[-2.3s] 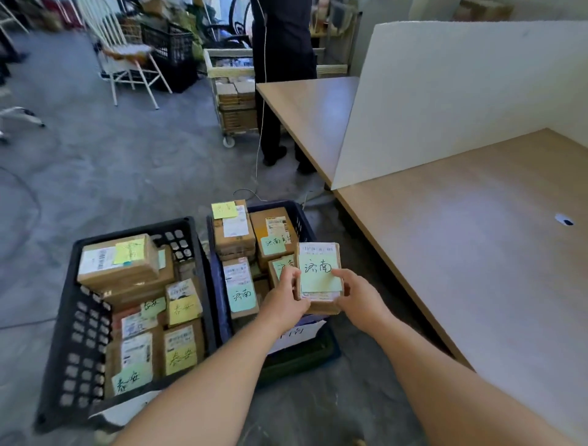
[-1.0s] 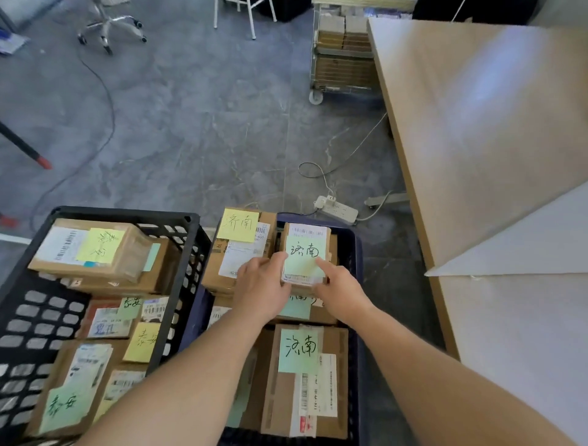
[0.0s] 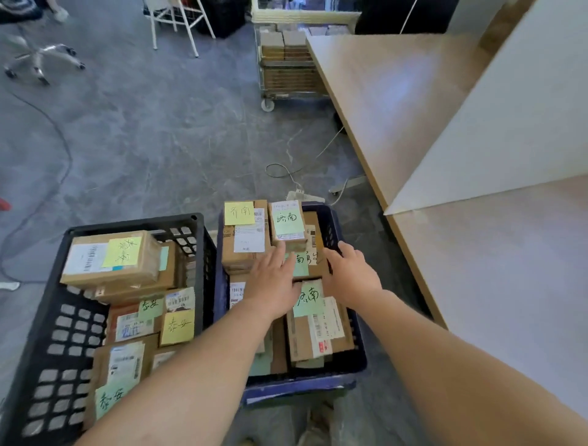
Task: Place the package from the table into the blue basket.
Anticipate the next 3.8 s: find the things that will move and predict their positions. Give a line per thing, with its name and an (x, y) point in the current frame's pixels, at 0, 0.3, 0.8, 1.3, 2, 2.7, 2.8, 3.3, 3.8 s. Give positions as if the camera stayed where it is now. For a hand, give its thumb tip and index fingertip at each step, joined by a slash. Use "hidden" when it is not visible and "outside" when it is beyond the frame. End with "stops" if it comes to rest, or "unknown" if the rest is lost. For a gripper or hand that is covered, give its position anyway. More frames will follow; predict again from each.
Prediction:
left hand: (300, 278)/(292, 244) (322, 320)/(316, 273) (456, 444)/(441, 352) outside unknown
right hand: (323, 277)/(322, 244) (335, 319)/(351, 279) outside/(531, 404) outside unknown

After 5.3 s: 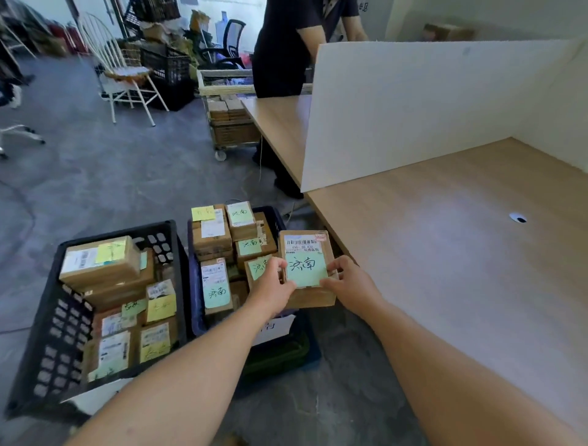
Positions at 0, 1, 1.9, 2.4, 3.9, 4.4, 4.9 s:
cardboard box with black mark and green note: (307, 268) (277, 232) (267, 212) (268, 215) (253, 247) stops
left hand: (292, 279)/(286, 263) (264, 241)/(263, 229) (260, 217)/(255, 207) (245, 225)/(237, 213) (248, 259)/(242, 245) (251, 251)/(243, 235) (295, 262)/(289, 233)
right hand: (320, 277)/(327, 266) (283, 237)/(291, 221) (278, 213)/(278, 200) (275, 212)/(281, 201) (262, 248)/(267, 238) (265, 243)/(275, 231) (302, 264)/(317, 242)

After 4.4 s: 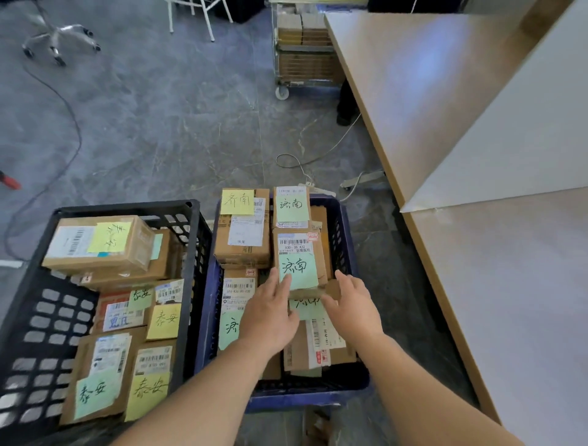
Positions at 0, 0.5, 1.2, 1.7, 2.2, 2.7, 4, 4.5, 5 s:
left hand: (296, 302)/(287, 266) (381, 419)/(379, 340) unknown
right hand: (321, 290)/(339, 265) (397, 439)/(439, 384) unknown

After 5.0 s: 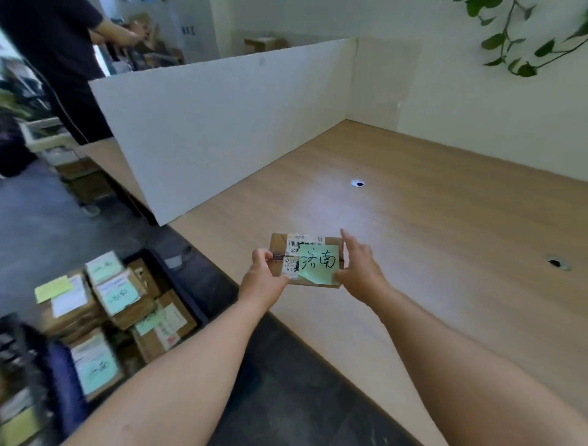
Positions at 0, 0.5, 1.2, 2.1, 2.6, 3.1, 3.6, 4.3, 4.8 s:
small flat cardboard box with printed tape and green note: (307, 260) (166, 266) (109, 288) (96, 367) (115, 356) (109, 346) (120, 351) (123, 353) (120, 349)
left hand: (286, 273)/(271, 255) (138, 285)/(125, 264) (70, 286)/(70, 268) (63, 369)/(49, 357) (98, 377)/(86, 355) (99, 362)/(94, 355) (115, 361)/(107, 358) (106, 378)/(109, 365) (110, 372)/(111, 360)
right hand: (340, 272)/(341, 230) (191, 269)/(186, 238) (126, 297)/(134, 282) (111, 373)/(119, 357) (123, 365)/(132, 352) (101, 364)/(124, 335) (132, 371)/(125, 350) (126, 361)/(134, 346) (123, 361)/(132, 342)

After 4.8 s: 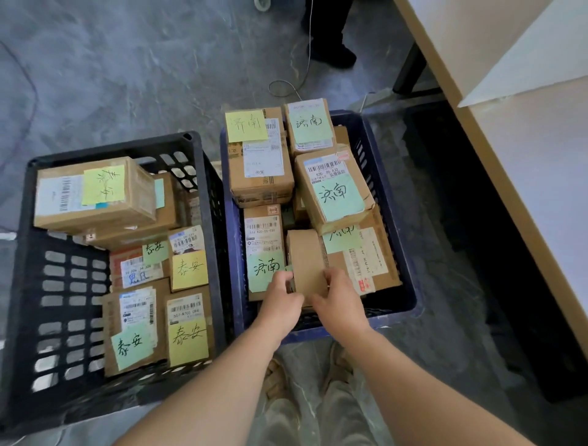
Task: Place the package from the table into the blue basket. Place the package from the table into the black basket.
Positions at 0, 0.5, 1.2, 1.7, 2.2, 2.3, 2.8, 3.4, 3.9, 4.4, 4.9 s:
left hand: (296, 296)/(295, 274) (291, 290)/(294, 265) (300, 303)/(299, 258) outside/(489, 375) unknown
right hand: (315, 293)/(324, 267) (319, 292)/(314, 258) (348, 303)/(351, 266) outside/(586, 414) unknown

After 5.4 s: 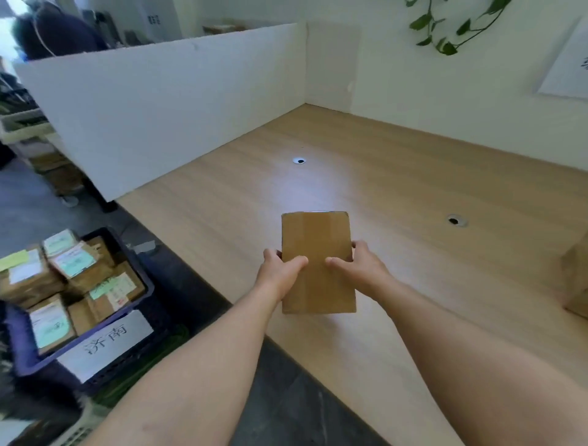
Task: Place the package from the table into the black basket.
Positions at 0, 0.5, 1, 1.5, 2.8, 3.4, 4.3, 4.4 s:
larger cardboard box with blue tape: (318, 262) (166, 294) (88, 306) (68, 284) outside outside stops
left hand: (302, 255)/(284, 255) (115, 258)/(117, 278) (42, 311)/(36, 319) (39, 287)/(34, 288) outside outside outside outside
right hand: (329, 258)/(348, 249) (158, 248)/(191, 262) (95, 280)/(112, 274) (77, 266)/(84, 263) outside outside outside outside

